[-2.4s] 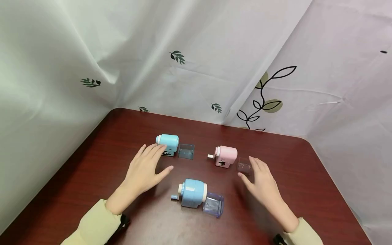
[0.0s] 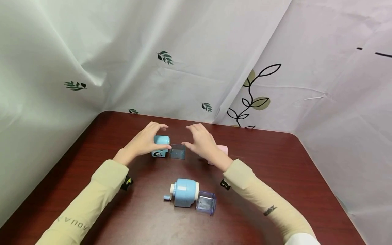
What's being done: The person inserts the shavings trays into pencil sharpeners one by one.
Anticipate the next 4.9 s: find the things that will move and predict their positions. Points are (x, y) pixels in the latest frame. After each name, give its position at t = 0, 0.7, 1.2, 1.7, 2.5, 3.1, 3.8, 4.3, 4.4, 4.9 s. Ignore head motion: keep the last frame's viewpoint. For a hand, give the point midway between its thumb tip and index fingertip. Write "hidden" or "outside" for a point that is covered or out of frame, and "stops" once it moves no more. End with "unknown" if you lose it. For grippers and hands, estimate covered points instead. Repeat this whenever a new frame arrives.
right hand: (181, 136) (176, 148) (177, 150) (177, 152) (177, 152) (175, 151) (170, 150) stops

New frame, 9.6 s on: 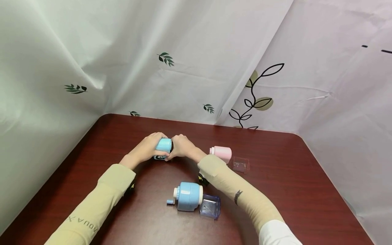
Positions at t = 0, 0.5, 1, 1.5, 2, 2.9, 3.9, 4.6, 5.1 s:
left hand: (164, 148) (164, 147) (164, 147) (165, 146) (175, 139) (194, 133) (217, 144) (222, 152) (223, 155)
right hand: (164, 154) (164, 154) (164, 154) (168, 152) (176, 142) (194, 128) (226, 130) (237, 139) (240, 148)

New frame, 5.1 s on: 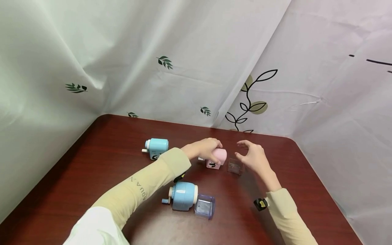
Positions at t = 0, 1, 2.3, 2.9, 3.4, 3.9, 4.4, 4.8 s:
pink-tinted clear shavings tray: (235, 167) (236, 166) (235, 165) (234, 165) (231, 165) (228, 165) stops
right hand: (235, 149) (233, 164) (238, 168) (236, 168) (233, 168) (230, 166) stops

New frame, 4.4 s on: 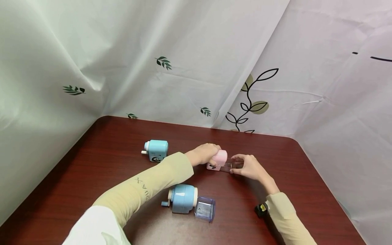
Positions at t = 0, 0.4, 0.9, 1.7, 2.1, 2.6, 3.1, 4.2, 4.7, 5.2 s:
right hand: (229, 167) (228, 167) (225, 166) (224, 165) (224, 165) (223, 165) (221, 165) (218, 165) stops

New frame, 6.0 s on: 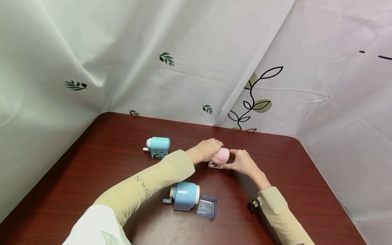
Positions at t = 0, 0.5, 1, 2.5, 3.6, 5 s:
left hand: (219, 156) (221, 154) (220, 151) (217, 157) (206, 166) (194, 187)
right hand: (220, 163) (224, 160) (228, 159) (228, 161) (224, 173) (212, 196)

